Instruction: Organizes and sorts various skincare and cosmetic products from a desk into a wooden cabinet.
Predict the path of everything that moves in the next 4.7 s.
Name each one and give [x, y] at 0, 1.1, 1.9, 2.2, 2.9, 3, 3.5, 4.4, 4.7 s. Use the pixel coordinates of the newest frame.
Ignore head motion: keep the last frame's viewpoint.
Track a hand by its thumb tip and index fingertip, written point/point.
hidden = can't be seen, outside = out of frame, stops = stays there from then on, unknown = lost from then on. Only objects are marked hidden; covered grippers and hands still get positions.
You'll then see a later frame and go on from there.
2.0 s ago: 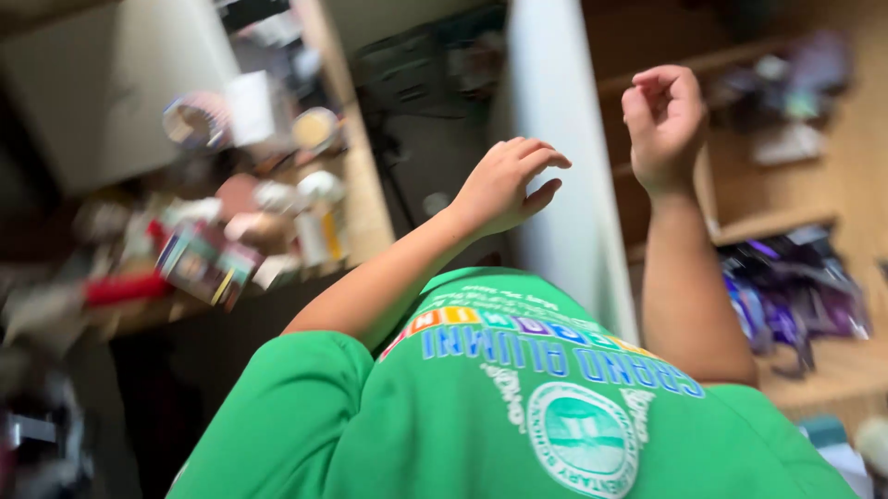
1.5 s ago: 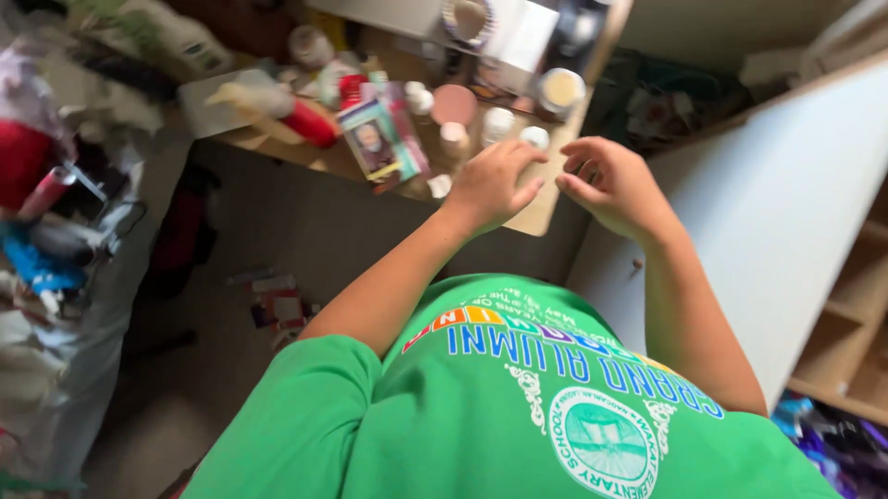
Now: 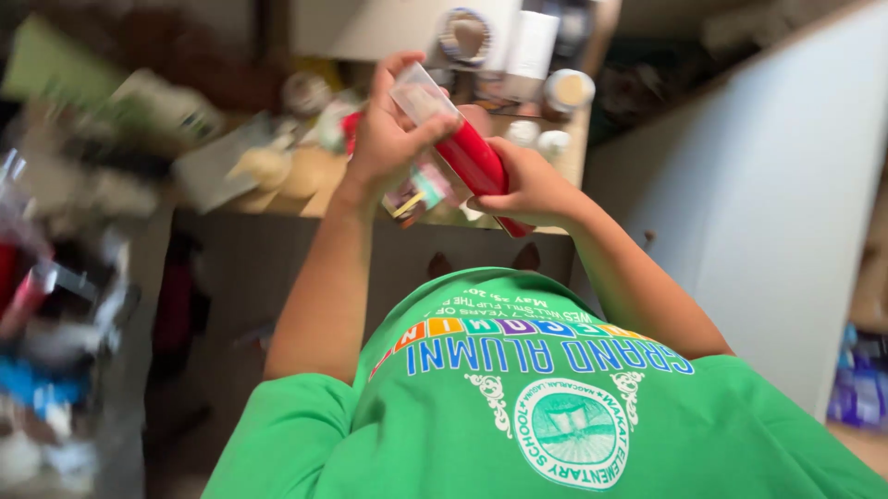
red bottle with clear cap: [461, 146] outside outside outside stops
pale yellow pump bottle: [284, 171] [284, 171] [284, 171] [284, 171] [284, 171] [284, 171] [312, 124] outside outside
left hand: [447, 119]/[418, 57] outside outside outside [361, 183]/[333, 180] [292, 182]/[243, 194] [359, 152]/[302, 115] outside outside
right hand: [476, 205]/[473, 151] outside outside outside [465, 199]/[449, 170] [433, 204]/[415, 171] [441, 165]/[422, 118] outside outside

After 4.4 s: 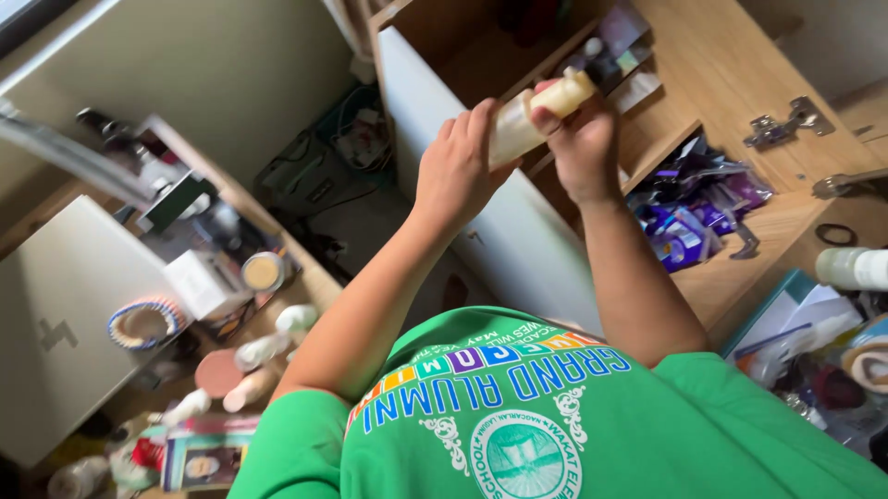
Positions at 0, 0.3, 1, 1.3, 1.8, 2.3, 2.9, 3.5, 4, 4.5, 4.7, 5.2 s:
pale yellow pump bottle: [534, 116] outside outside [581, 1] outside hidden hidden hidden hidden hidden hidden hidden
small white spray bottle: [186, 408] [186, 408] [186, 408] [186, 408] hidden hidden [30, 444] outside stops
stack of packets with portrait card: [205, 463] [205, 463] [205, 463] [205, 463] [205, 463] [205, 463] [205, 463] [205, 463] [180, 422] outside stops
left hand: [511, 164]/[492, 103] [534, 134]/[520, 49] [532, 145]/[524, 100] [527, 147]/[517, 107] [457, 180]/[455, 156] [143, 386]/[125, 375] [146, 359]/[129, 354] [96, 382]/[66, 387] [226, 392]/[214, 410] [203, 405]/[217, 425] [222, 429]/[240, 430] [261, 442]/[278, 443]
right hand: [536, 111]/[546, 89] outside [575, 10]/outside [568, 18]/outside [429, 103]/[425, 84] [252, 345]/[219, 318] [225, 355]/[200, 333] [221, 353]/[199, 333] [220, 358]/[197, 343] [232, 347]/[192, 331] [221, 351]/[175, 335] [223, 368]/[184, 374]

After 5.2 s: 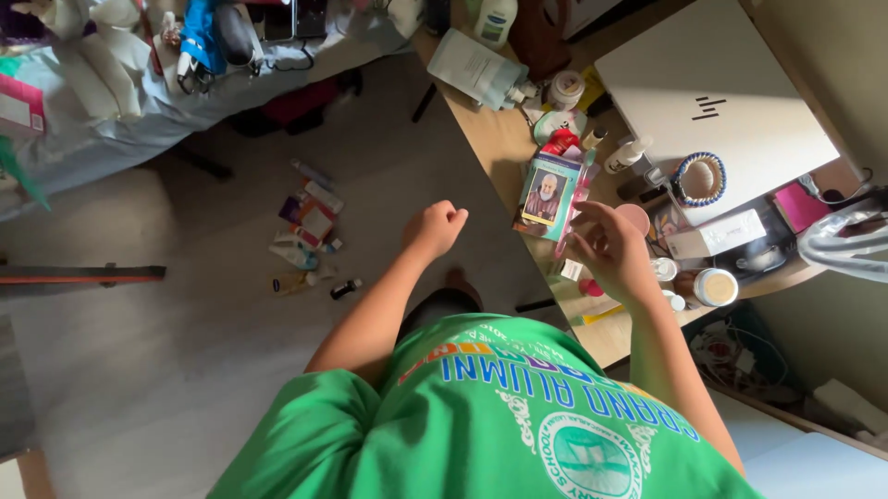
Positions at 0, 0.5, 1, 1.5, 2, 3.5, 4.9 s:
green lavojoy tube: outside outside outside outside outside [463, 146] [315, 76]
left hand: [462, 212]/[453, 221] [463, 132]/[454, 134] outside outside outside [507, 166]/[512, 164] [395, 147]/[417, 126]
right hand: [572, 239]/[577, 207] [571, 222]/[578, 191] [548, 158]/[561, 128] [557, 149]/[575, 124] [566, 128]/[604, 85] [510, 215]/[511, 205] [418, 161]/[426, 149]

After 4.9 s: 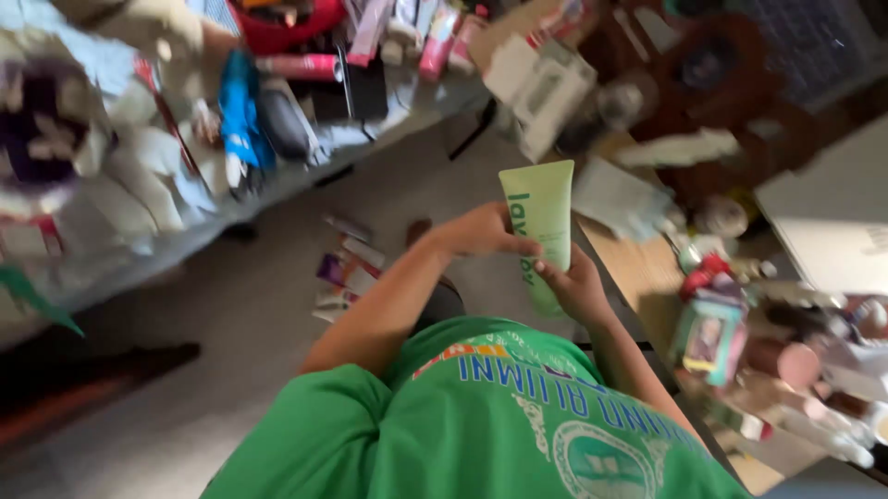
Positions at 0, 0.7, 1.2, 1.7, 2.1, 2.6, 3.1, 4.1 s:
green lavojoy tube: [541, 229] [536, 206] [534, 202] [579, 219] [655, 390] outside outside outside
pink fruit-print tube: [440, 39] [483, 58] [481, 45] [524, 93] [636, 288] outside outside outside
left hand: [535, 253]/[547, 225] [490, 95]/[458, 88] [480, 76]/[483, 91] [501, 158]/[505, 122] [606, 330]/[638, 281] outside outside outside
right hand: [538, 257]/[539, 239] [520, 234]/[531, 219] [526, 225]/[528, 212] [567, 239]/[562, 220] [630, 405]/[636, 368] outside outside outside

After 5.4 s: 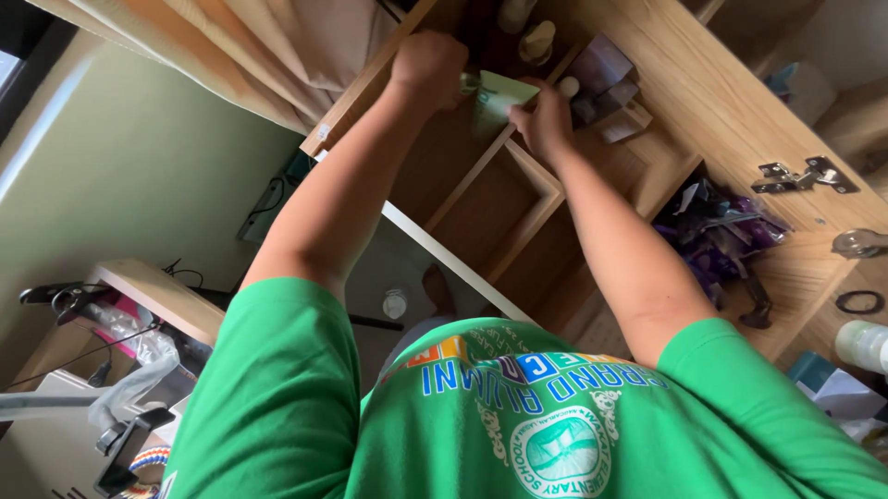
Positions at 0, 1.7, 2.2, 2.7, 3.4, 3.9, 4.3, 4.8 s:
green lavojoy tube: [497, 101] [489, 87] [493, 83] [493, 85] [494, 99] [497, 100] [476, 124] [476, 124]
pink fruit-print tube: [466, 86] hidden [459, 69] [459, 67] [459, 79] [463, 82] [447, 96] [461, 139]
right hand: [507, 105]/[516, 82] [497, 98]/[517, 77] [502, 97]/[516, 80] [505, 94]/[518, 77] [505, 106]/[521, 94] [508, 111]/[522, 91] [512, 157]/[529, 116] [531, 249]/[546, 204]

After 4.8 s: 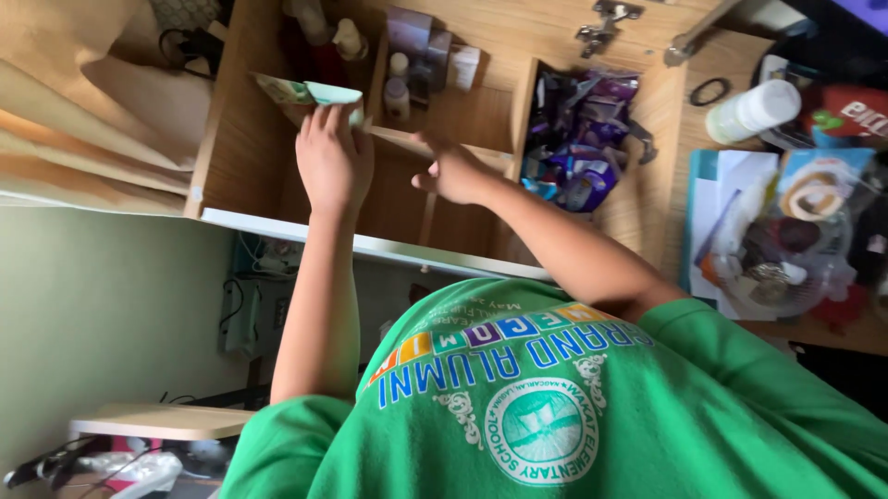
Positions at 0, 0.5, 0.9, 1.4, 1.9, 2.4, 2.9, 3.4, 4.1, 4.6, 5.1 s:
left hand: [359, 128]/[358, 104] [376, 233]/[367, 219] [337, 437]/[318, 425] outside outside outside outside outside outside outside outside
right hand: [415, 183]/[415, 136] [404, 220]/[393, 195] [321, 401]/[303, 393] outside outside outside outside outside outside outside outside

